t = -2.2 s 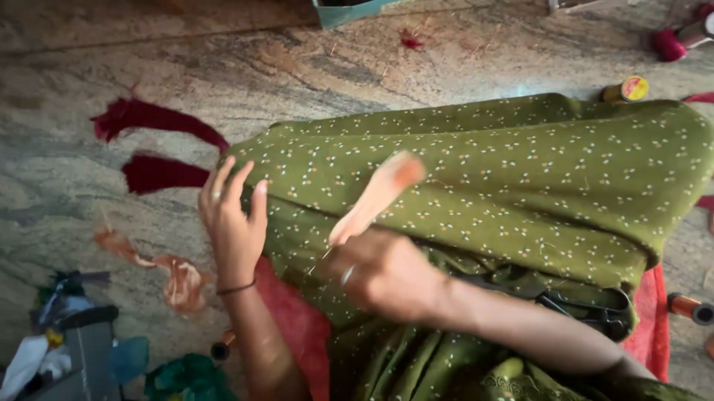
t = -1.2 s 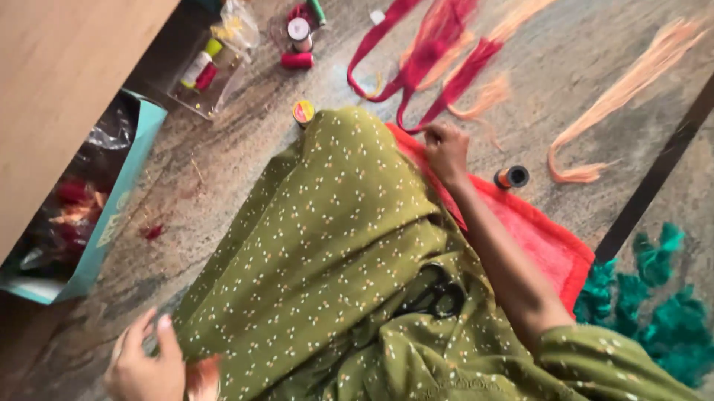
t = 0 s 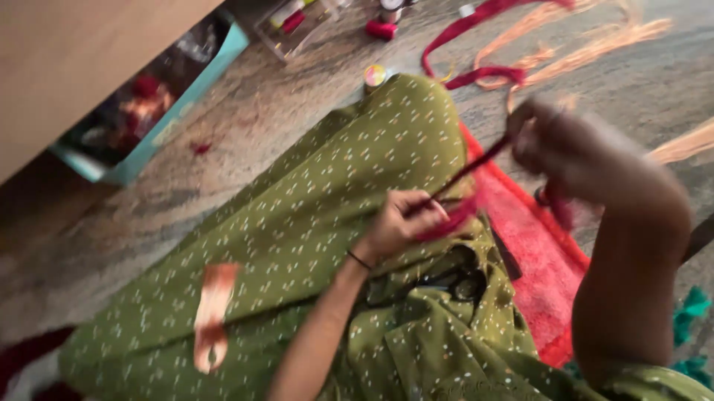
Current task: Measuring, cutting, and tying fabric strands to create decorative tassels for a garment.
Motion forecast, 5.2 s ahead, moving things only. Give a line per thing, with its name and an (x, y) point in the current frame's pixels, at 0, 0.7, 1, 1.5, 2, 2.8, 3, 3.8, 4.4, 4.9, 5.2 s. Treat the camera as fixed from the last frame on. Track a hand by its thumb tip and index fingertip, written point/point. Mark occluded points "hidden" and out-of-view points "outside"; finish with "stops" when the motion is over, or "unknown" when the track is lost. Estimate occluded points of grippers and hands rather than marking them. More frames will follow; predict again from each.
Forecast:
long crimson thread bundle: (463, 178) (340, 199) (325, 232) (340, 198) (335, 193) (327, 201) (329, 198) (342, 190) (335, 189) stops
small dark comb: (508, 258) (508, 258) (508, 258) (508, 258) (503, 224) (454, 184) (466, 174) (426, 132) (407, 135) (436, 106) (456, 93)
left hand: (444, 216)/(446, 217) (260, 216)/(274, 210) (262, 223)/(253, 219) (235, 239)/(231, 241) (248, 239)/(244, 241) (245, 246)/(249, 240) (245, 246)/(250, 240) (251, 241)/(257, 235) (248, 245)/(254, 239) stops
right hand: (512, 152)/(508, 150) (404, 142)/(398, 128) (334, 237)/(327, 227) (464, 136)/(465, 122) (480, 174)/(483, 171) (392, 157)/(392, 147) (401, 136)/(410, 127) (448, 120)/(451, 108) (417, 121)/(423, 118) (436, 105)/(439, 102) (454, 105)/(454, 99)

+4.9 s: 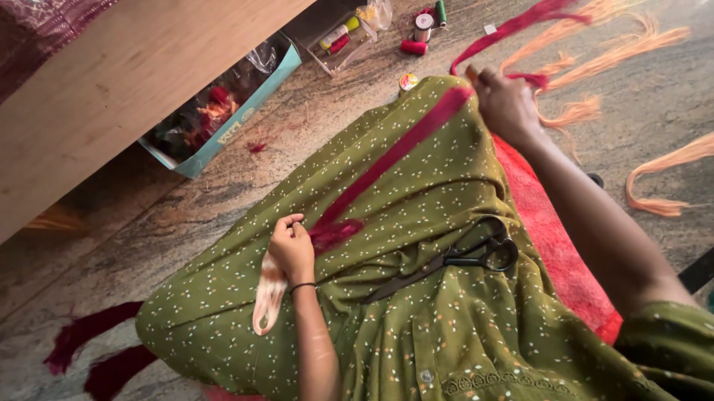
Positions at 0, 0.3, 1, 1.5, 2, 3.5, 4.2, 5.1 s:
small dark comb: (474, 78) (491, 66) (432, 138) (418, 148) (447, 129) (380, 180) (408, 160) (462, 120)
right hand: (472, 82)/(475, 82) (489, 82)/(489, 77) (460, 162)/(453, 156) (445, 164)/(431, 142) (464, 151)/(452, 131) (401, 189)/(390, 172) (429, 177)/(423, 157) (478, 127)/(480, 110)

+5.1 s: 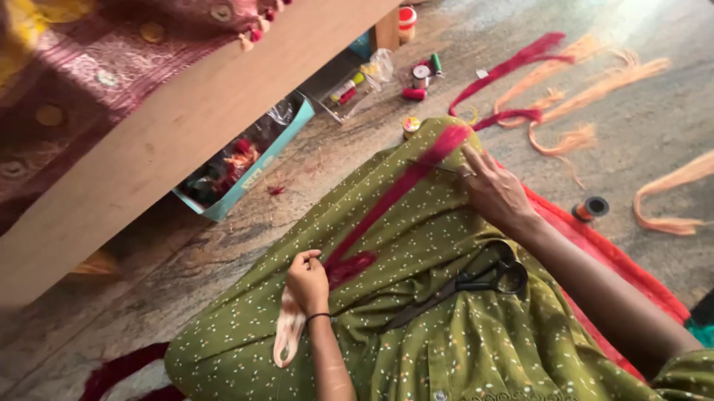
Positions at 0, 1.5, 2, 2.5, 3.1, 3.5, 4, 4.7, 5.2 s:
long crimson thread bundle: (387, 200) (382, 196) (375, 205) (327, 289) (298, 326) (299, 328) (309, 298) (315, 288) (388, 246)
small dark comb: (446, 168) (468, 131) (468, 257) stops
left hand: (310, 257)/(315, 252) (307, 254)/(311, 250) (311, 251)/(303, 244) (248, 310)/(253, 299) outside outside (316, 305)/(278, 288) outside (450, 321)/(422, 277)
right hand: (470, 166)/(471, 151) (496, 140)/(498, 141) (477, 194)/(472, 186) (357, 273)/(350, 269) (386, 247)/(386, 249) (385, 244)/(384, 246) (364, 228)/(364, 232) (368, 162)/(361, 159) (325, 143)/(326, 146)

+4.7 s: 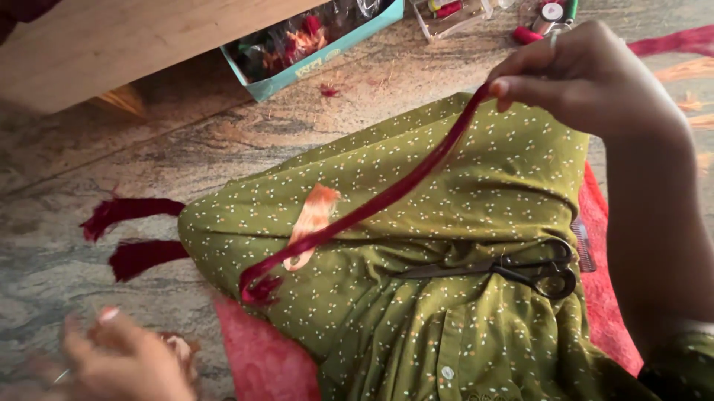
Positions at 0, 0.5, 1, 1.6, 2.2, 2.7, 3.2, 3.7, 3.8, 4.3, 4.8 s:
long crimson thread bundle: (379, 203) (465, 191) (388, 219) (302, 129) (307, 118) (314, 131) (310, 134) (319, 131) (322, 133) (308, 147) (303, 150)
left hand: (127, 307)/(96, 309) (495, 287)/(478, 236) (357, 173)/(416, 170) (274, 71)/(316, 22) (261, 51)/(333, 16) (273, 51)/(322, 10) (263, 49)/(312, 21) (264, 60)/(310, 26) (273, 61)/(315, 27) (264, 62)/(318, 43) (212, 45)/(291, 54)
right hand: (501, 89)/(492, 83) (452, 51)/(448, 55) (417, 132)/(412, 120) (327, 140)/(318, 126) (333, 131)/(322, 92) (322, 148)/(330, 111) (337, 123)/(337, 115) (340, 133)/(328, 112) (340, 136)/(330, 118) (352, 126)/(342, 132) (418, 245)/(414, 243)

